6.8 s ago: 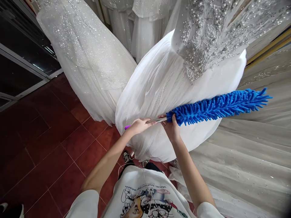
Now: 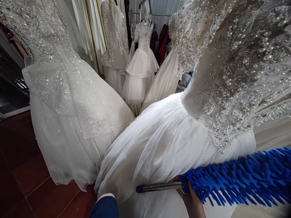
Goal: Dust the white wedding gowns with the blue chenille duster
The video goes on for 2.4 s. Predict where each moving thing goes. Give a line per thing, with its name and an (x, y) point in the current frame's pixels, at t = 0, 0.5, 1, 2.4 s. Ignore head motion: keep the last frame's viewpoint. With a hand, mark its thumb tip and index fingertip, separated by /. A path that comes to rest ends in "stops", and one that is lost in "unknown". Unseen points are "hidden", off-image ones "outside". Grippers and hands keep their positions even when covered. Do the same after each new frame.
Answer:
blue chenille duster: (227, 179) (228, 179) (210, 180) (225, 179)
right hand: (189, 179)/(184, 175) (188, 180)/(182, 176) (184, 177)/(180, 173) (177, 183)/(167, 181)

